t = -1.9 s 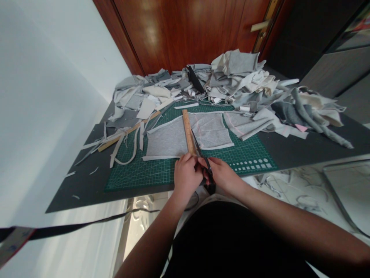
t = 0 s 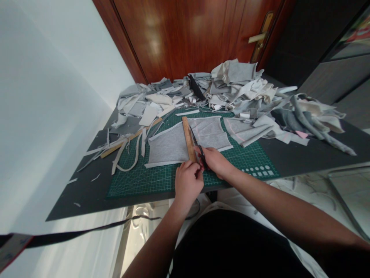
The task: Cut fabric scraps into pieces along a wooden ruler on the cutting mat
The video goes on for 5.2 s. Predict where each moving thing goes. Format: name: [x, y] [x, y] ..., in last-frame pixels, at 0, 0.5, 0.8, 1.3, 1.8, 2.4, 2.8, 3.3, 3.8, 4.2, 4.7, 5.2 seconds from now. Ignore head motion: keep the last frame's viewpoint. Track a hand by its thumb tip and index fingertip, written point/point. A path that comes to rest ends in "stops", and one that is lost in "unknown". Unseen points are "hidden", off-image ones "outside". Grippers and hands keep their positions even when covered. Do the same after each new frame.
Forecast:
black scissors: [198, 149] [196, 145] [195, 143] [193, 140] [198, 142] [205, 146] [219, 151] [209, 139] [206, 140] [198, 138] [194, 134] [193, 132]
wooden ruler: [189, 144] [189, 144] [188, 144] [188, 144] [188, 144] [190, 144] [191, 150] [191, 149] [189, 151] stops
left hand: [198, 171]/[202, 174] [199, 171]/[202, 172] [199, 171]/[203, 173] [199, 171]/[202, 173] [199, 171]/[202, 173] [197, 166]/[198, 161] [201, 148]/[204, 139] [195, 152]/[195, 144] [195, 152]/[192, 146] stops
right hand: [193, 146]/[198, 160] [191, 141]/[196, 155] [190, 139]/[193, 152] [189, 137]/[192, 149] unknown

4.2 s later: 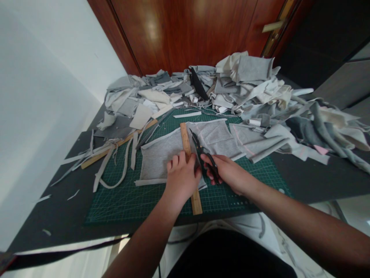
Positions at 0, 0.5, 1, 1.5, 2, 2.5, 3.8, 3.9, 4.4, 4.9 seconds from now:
black scissors: [202, 154] [198, 149] [196, 145] [195, 141] [195, 141] [199, 139] [218, 138] [226, 139] [250, 136] [264, 145]
wooden ruler: [190, 165] [189, 166] [189, 167] [189, 167] [189, 167] [187, 170] [188, 170] [189, 172] [203, 186] [202, 183]
grey hemmed fabric panel: [166, 156] [166, 156] [166, 157] [166, 157] [165, 157] [165, 157] [166, 157] [167, 158] [182, 161] [185, 164]
smaller grey fabric piece: [217, 139] [217, 139] [217, 139] [217, 139] [217, 139] [217, 139] [223, 138] [223, 140] [229, 137] [229, 137]
left hand: [198, 168]/[195, 157] [198, 168]/[197, 158] [198, 169]/[197, 160] [197, 168]/[197, 161] [198, 168]/[197, 160] [198, 167]/[196, 160] [197, 168]/[196, 159] [199, 170]/[199, 161] [204, 164]/[207, 155] [209, 133]/[205, 128]
right hand: [198, 154]/[205, 169] [193, 152]/[202, 166] [191, 146]/[200, 160] [190, 143]/[199, 154] [189, 144]/[200, 153] [194, 140]/[203, 149] [213, 141]/[222, 149] [219, 140]/[228, 150] [249, 150]/[257, 161] [264, 149]/[261, 161]

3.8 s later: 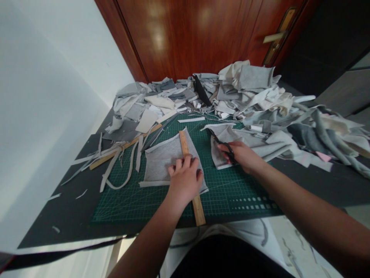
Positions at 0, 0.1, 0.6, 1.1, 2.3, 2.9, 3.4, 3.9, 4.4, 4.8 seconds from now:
black scissors: [220, 143] [227, 144] [252, 141] [267, 150] [223, 149] stops
wooden ruler: [190, 173] [191, 175] [205, 189] [205, 186] [203, 166] stops
grey hemmed fabric panel: [170, 160] [171, 160] [185, 164] [189, 167] [189, 163] stops
left hand: [200, 171]/[198, 163] [202, 173]/[201, 165] [206, 168]/[209, 159] [211, 137]/[208, 133] [207, 131]/[201, 128] [206, 129]/[200, 127] [205, 131]/[201, 127] [205, 133]/[201, 129] [207, 134]/[202, 129] [211, 130]/[208, 129]
right hand: [215, 145]/[224, 153] [221, 145]/[229, 154] [251, 155]/[259, 165] [264, 154]/[262, 166] [220, 164]/[223, 169] [220, 168]/[225, 171] [220, 167]/[224, 171] [220, 164]/[222, 171] [221, 164]/[223, 171] [221, 165]/[225, 169]

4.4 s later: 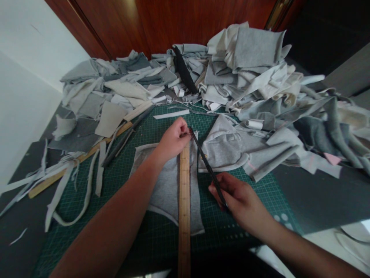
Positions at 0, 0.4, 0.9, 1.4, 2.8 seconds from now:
black scissors: [208, 166] [211, 164] [220, 162] [219, 163] [266, 181]
wooden ruler: [184, 201] [184, 201] [184, 201] [184, 201] outside
grey hemmed fabric panel: [169, 182] [169, 182] [169, 182] [169, 182] [157, 204]
left hand: [191, 138]/[185, 133] [196, 134]/[192, 132] [197, 134]/[196, 132] [193, 125]/[196, 128] [105, 189]/[108, 180]
right hand: [209, 188]/[213, 193] [210, 189]/[215, 190] [218, 181]/[221, 185] [217, 181]/[221, 186] [179, 234]/[173, 219]

